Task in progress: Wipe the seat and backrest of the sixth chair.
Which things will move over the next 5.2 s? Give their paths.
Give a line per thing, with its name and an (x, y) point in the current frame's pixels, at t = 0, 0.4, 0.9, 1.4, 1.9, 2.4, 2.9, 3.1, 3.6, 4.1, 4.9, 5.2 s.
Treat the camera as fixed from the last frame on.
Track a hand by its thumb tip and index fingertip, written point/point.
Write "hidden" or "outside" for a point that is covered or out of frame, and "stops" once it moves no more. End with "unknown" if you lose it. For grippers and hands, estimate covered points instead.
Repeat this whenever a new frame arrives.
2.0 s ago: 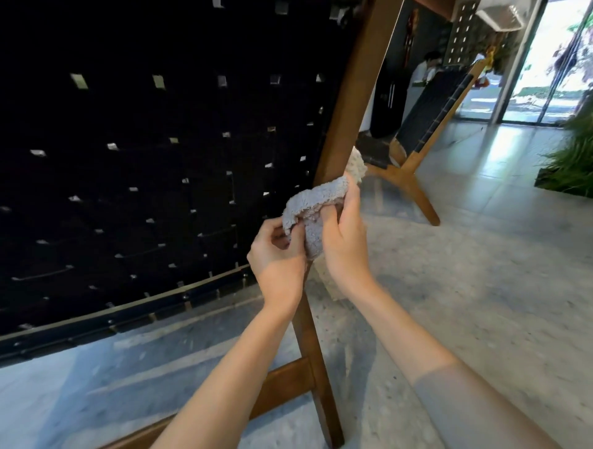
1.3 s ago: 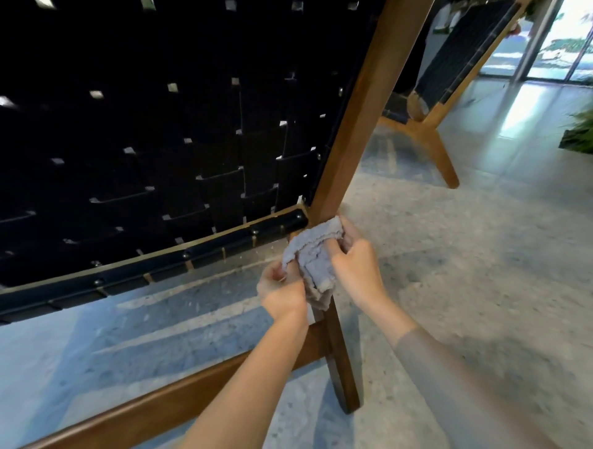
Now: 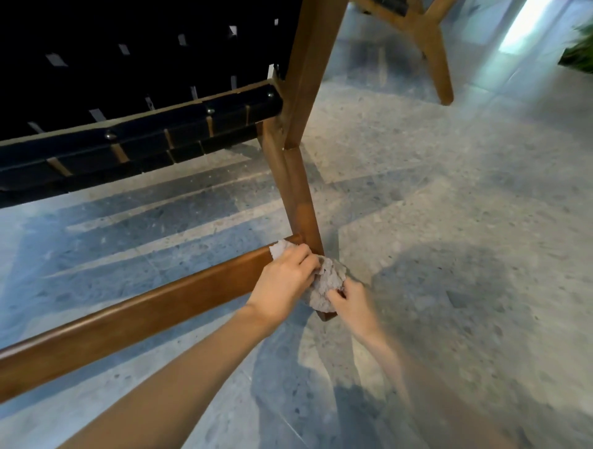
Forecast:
gray cleaning cloth: (322, 278) (314, 286) (11, 336) hidden hidden hidden hidden hidden outside outside outside outside
left hand: (311, 268)/(314, 263) (287, 271)/(292, 264) outside unknown
right hand: (328, 291)/(321, 285) (329, 281)/(334, 270) (21, 326)/(64, 303) unknown

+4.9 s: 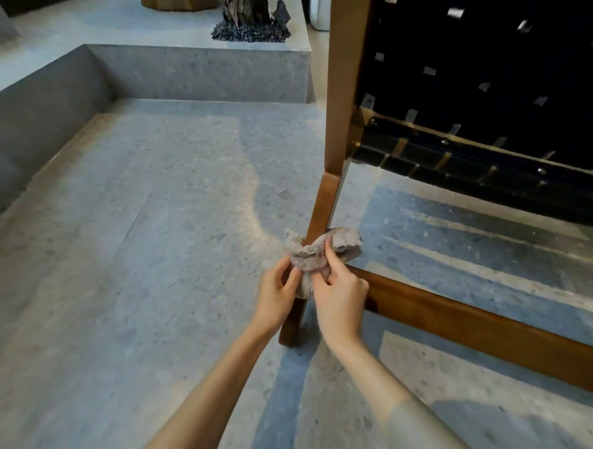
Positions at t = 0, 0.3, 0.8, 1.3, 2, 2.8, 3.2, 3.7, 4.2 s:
gray cleaning cloth: (320, 254) (312, 303) (310, 301) (321, 268) (358, 209) (384, 226) outside outside outside
left hand: (301, 264)/(311, 256) (289, 312)/(298, 304) (301, 308)/(290, 318) (310, 288)/(312, 280) (320, 212)/(315, 188) (366, 221)/(368, 200) outside outside outside
right hand: (311, 268)/(326, 237) (306, 320)/(308, 293) (315, 303)/(323, 267) (328, 280)/(330, 258) (371, 207)/(390, 169) (409, 237)/(394, 183) outside outside outside

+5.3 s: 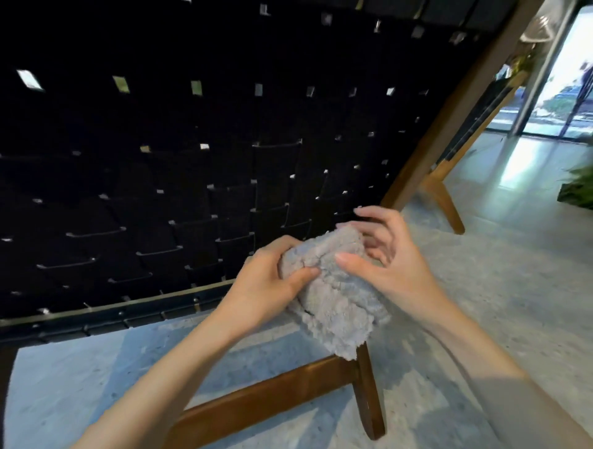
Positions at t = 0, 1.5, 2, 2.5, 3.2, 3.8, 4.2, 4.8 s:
gray cleaning cloth: (335, 289) (377, 167) (335, 250) (370, 163) (340, 189) (376, 80) (326, 209) (352, 167)
left hand: (321, 265)/(316, 252) (267, 201)/(306, 156) (257, 219)/(295, 182) (246, 185)/(281, 146) (247, 187)/(281, 146) (248, 184)/(280, 142) (238, 204)/(264, 162) (239, 160)/(243, 106)
right hand: (334, 256)/(350, 216) (361, 194)/(363, 144) (320, 265)/(308, 249) (374, 156)/(367, 139) (336, 200)/(336, 164) (366, 103)/(376, 58) (306, 219)/(305, 205) (336, 181)/(341, 161)

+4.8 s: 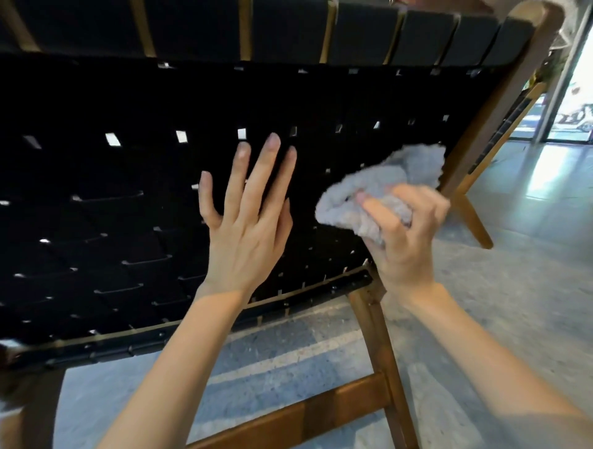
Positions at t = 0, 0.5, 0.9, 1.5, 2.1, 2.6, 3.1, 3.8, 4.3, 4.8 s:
gray cleaning cloth: (378, 193) (345, 151) (315, 254) (298, 285) (369, 171) (335, 122) (285, 278) (245, 129) (229, 235) (238, 306)
left hand: (273, 191)/(279, 146) (264, 204)/(270, 163) (245, 231)/(260, 194) (216, 240)/(249, 192) (203, 262)/(204, 177) (205, 261)/(200, 175) (181, 290)/(196, 209) (120, 283)/(93, 174) (114, 285)/(97, 193) (103, 288)/(86, 196)
right hand: (363, 206)/(368, 189) (321, 162)/(330, 136) (301, 255)/(292, 249) (298, 296)/(284, 277) (359, 195)/(359, 157) (339, 126)/(319, 90) (287, 298)/(262, 278) (265, 133)/(195, 95) (224, 227)/(190, 224) (233, 317)/(192, 305)

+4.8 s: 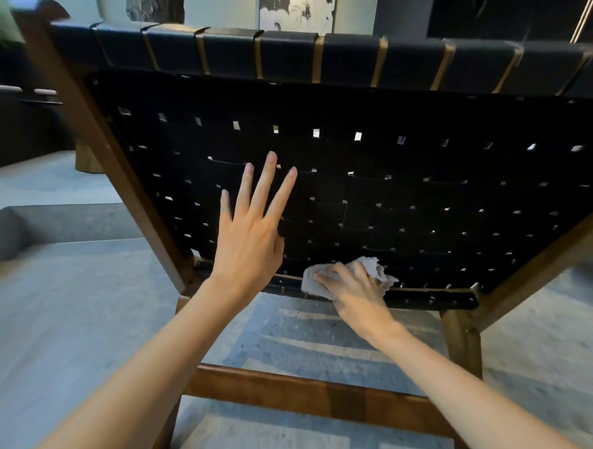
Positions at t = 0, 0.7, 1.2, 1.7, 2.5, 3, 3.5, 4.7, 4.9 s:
gray cleaning cloth: (345, 279) (334, 133) (310, 271) (274, 181) (271, 230) (260, 254) (206, 115) (147, 125) (134, 129)
left hand: (273, 229)/(288, 166) (236, 221)/(249, 156) (225, 232)/(237, 172) (168, 228)/(128, 177) (148, 205)/(110, 136) (149, 195)/(103, 131) (137, 181)/(56, 95) (78, 193)/(58, 94) (77, 197)/(64, 102)
right hand: (338, 286)/(310, 265) (323, 126)/(288, 110) (273, 288)/(275, 270) (265, 180)/(228, 162) (273, 249)/(243, 223) (260, 271)/(226, 251) (178, 124)/(143, 101) (133, 133)/(121, 85) (117, 140)/(114, 109)

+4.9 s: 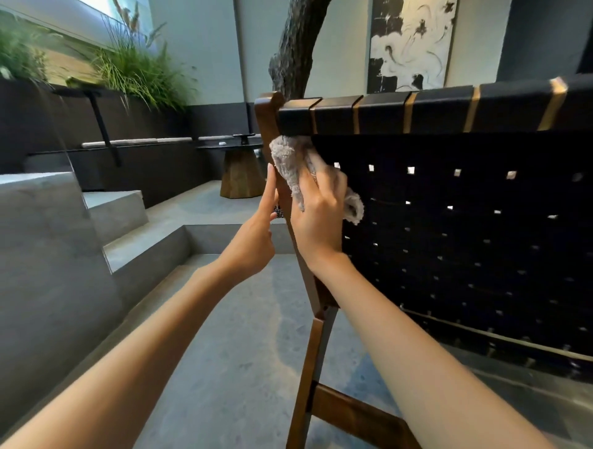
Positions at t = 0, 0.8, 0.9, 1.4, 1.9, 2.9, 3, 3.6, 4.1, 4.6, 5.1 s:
gray cleaning cloth: (312, 178) (350, 290) (354, 293) (461, 325) outside outside outside (558, 376) outside (388, 391) (335, 332)
left hand: (266, 233)/(270, 162) (306, 271)/(289, 220) (307, 281)/(291, 229) (381, 324)/(357, 270) (582, 393)/(527, 335) (551, 390)/(552, 334) (547, 391)/(554, 334) (493, 384)/(503, 338) (447, 400)/(461, 360) (331, 370)/(325, 354) (320, 323)/(318, 304)
right hand: (299, 188)/(300, 163) (340, 307)/(326, 289) (346, 300)/(333, 288) (466, 340)/(430, 305) outside outside outside (559, 400)/(541, 351) outside/(502, 407) (382, 377)/(387, 350) (337, 326)/(344, 308)

